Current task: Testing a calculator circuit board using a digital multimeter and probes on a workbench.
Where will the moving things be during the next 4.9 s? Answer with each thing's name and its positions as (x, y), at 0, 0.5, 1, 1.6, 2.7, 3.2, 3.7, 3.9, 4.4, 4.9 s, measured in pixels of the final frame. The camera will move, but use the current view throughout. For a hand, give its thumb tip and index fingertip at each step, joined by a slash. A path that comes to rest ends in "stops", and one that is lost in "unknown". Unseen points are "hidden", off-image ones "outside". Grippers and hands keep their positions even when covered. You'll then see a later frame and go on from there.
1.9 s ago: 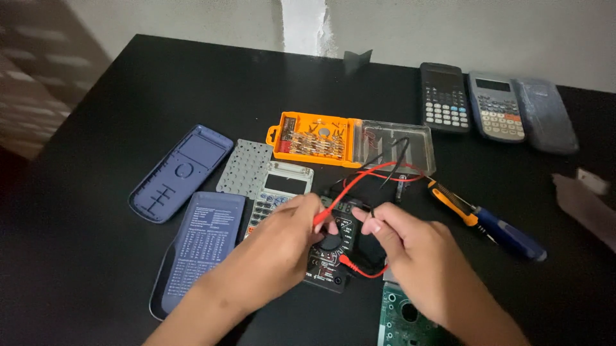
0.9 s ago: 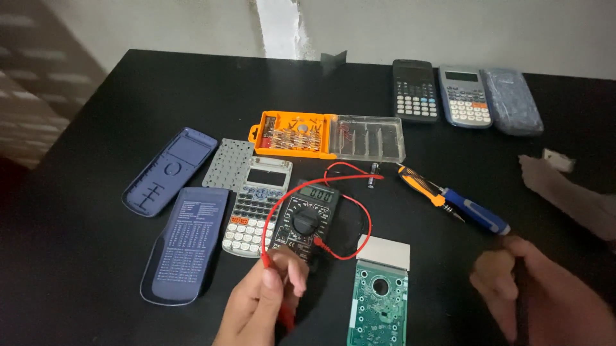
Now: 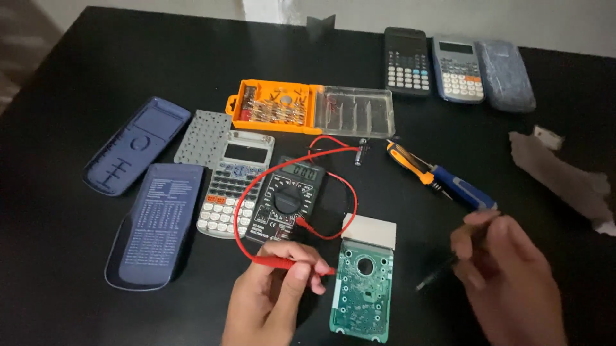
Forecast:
red multimeter probe: (294, 266) (298, 259) (301, 259) (299, 258) (302, 263) stops
black multimeter probe: (448, 261) (438, 257) (437, 259) (435, 263) (434, 267) (435, 269) (431, 269) (430, 266) (431, 263) (428, 268)
left hand: (302, 263)/(311, 264) (312, 258)/(313, 256) (315, 262)/(311, 257) (314, 258)/(311, 256) (318, 253)/(320, 260) (322, 258)/(323, 264) (325, 261)/(325, 263) (325, 260)/(328, 263) (325, 261)/(325, 263) (320, 256)/(324, 267)
right hand: (495, 220)/(466, 221) (487, 232)/(459, 231) (487, 240)/(459, 241) (475, 247)/(446, 251) (462, 255)/(427, 277) (460, 255)/(427, 277) (451, 268)/(423, 276) (461, 258)/(428, 265) (463, 251)/(428, 258) (448, 263)/(421, 276)

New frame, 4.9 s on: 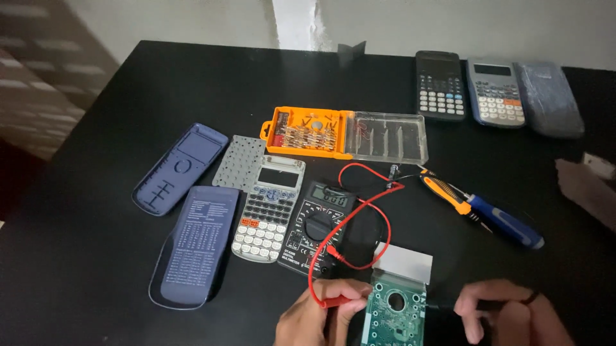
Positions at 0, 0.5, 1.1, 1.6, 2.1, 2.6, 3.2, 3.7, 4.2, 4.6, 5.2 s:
red multimeter probe: (341, 301) (344, 302) (345, 300) (343, 298) (342, 298) (345, 299) (346, 299) (363, 296) (368, 281) (454, 284) (472, 259)
black multimeter probe: (470, 307) (471, 308) (471, 311) (466, 312) (466, 311) (474, 307) (473, 307) (462, 308) (484, 295) (498, 300) outside
left hand: (356, 291)/(360, 301) (360, 291)/(362, 302) (362, 291)/(361, 301) (361, 290)/(362, 297) (362, 291)/(360, 298) (362, 294)/(363, 297) (364, 293)/(364, 297) (354, 297)/(376, 299) (372, 289)/(382, 292) (508, 334)/(459, 302) (508, 312)/(471, 283)
right hand: (493, 303)/(461, 313) (485, 319)/(461, 316) (483, 324)/(468, 336) (478, 330)/(446, 305) (484, 315)/(450, 297) (498, 304)/(467, 284) (493, 302)/(467, 282) (458, 283)/(442, 315) (515, 278)/(469, 260) (511, 291)/(491, 243) outside/(611, 226)

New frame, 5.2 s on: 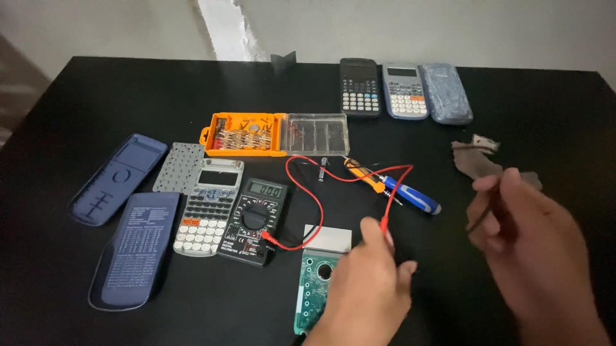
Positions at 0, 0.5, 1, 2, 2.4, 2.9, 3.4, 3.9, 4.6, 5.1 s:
red multimeter probe: (385, 231) (249, 260) (249, 271) (264, 271) (268, 272) (268, 271) (271, 270) (277, 274) (284, 278) (285, 280)
black multimeter probe: (484, 213) (424, 255) (477, 230) (383, 268) (381, 273) (377, 275) (377, 279) (383, 282) (377, 274) (375, 278)
left hand: (413, 269)/(385, 250) (268, 262)/(254, 258) (274, 275)/(254, 269) (286, 277)/(272, 269) (288, 277)/(274, 270) (289, 276)/(275, 269) (289, 275)/(277, 267) (294, 271)/(285, 270) (293, 282)/(300, 266) (295, 281)/(303, 271)
right hand: (506, 175)/(471, 188) (425, 251)/(410, 245) (473, 222)/(465, 216) (387, 266)/(373, 270) (384, 266)/(371, 280) (379, 272)/(368, 281) (377, 276)/(366, 283) (382, 275)/(373, 279) (377, 267)/(367, 279) (361, 278)/(366, 287)

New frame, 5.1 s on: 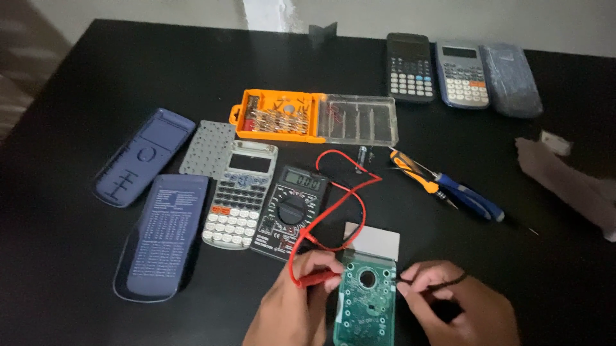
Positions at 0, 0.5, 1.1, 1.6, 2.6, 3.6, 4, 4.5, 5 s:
red multimeter probe: (318, 279) (321, 277) (324, 278) (318, 277) (356, 252) (346, 262) (344, 261) (348, 263) (291, 188)
black multimeter probe: (420, 285) (420, 286) (426, 296) (424, 296) (446, 242) (458, 275) (456, 275) (449, 272) (440, 255)
green calculator circuit board with display: (367, 286) (367, 286) (367, 286) (367, 286) (399, 283) (404, 278) stops
left hand: (329, 281)/(338, 271) (326, 282)/(339, 269) (331, 285)/(339, 269) (326, 280)/(337, 268) (375, 261)/(365, 233) (365, 273)/(353, 260) (363, 272)/(351, 256) (363, 266)/(362, 260) (289, 207)/(290, 207)
right hand: (403, 283)/(409, 294) (435, 321)/(410, 297) (415, 303)/(410, 303) (414, 287)/(409, 296) (413, 240)/(420, 234) (431, 283)/(441, 271) (431, 283)/(438, 270) (433, 269)/(434, 264) (434, 238)/(407, 231)

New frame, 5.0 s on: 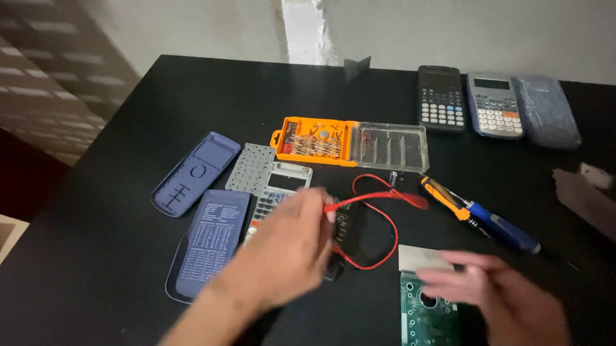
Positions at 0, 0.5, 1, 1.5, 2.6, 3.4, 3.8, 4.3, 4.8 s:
red multimeter probe: (327, 209) (332, 214) (330, 213) (324, 204) (353, 283) (369, 285) (369, 284) (361, 283) (369, 285)
black multimeter probe: (472, 284) (374, 240) (376, 239) (379, 236) (534, 281) (497, 309) (495, 307) (483, 305) (490, 309)
black digital multimeter: (335, 235) (322, 237) (325, 237) (324, 236) stops
left hand: (325, 226)/(326, 226) (297, 237)/(318, 226) (289, 235)/(314, 227) (299, 233)/(312, 222) (385, 298)/(366, 286) (395, 295)/(378, 284) (395, 294)/(380, 284) (392, 286)/(371, 281) (390, 282)/(376, 279)
right hand: (465, 265)/(437, 257) (347, 239)/(359, 243) (345, 241)/(358, 244) (345, 240)/(357, 238) (523, 265)/(487, 255) (471, 316)/(467, 309) (470, 313)/(471, 311) (462, 305)/(464, 301) (459, 303)/(462, 299)

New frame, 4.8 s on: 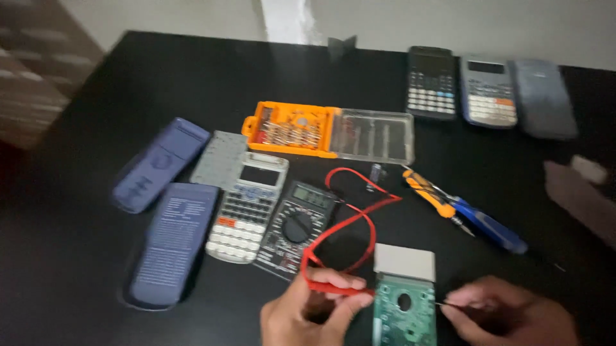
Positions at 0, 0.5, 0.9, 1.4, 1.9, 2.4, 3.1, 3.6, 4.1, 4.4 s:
left hand: (363, 286)/(348, 283) (369, 295)/(354, 291) (368, 294)/(353, 290) (370, 295)/(353, 288) (372, 295)/(355, 288) (372, 296)/(356, 287) (372, 298)/(358, 296) (370, 298)/(355, 294) (363, 297)/(350, 283) (353, 296)/(331, 270)
right hand: (438, 302)/(441, 298) (441, 315)/(445, 305) (442, 319)/(443, 306) (445, 313)/(453, 301) (447, 313)/(467, 307) (446, 312)/(472, 309) (446, 311)/(466, 310) (444, 313)/(463, 307) (444, 312)/(467, 310) (443, 311)/(464, 312)

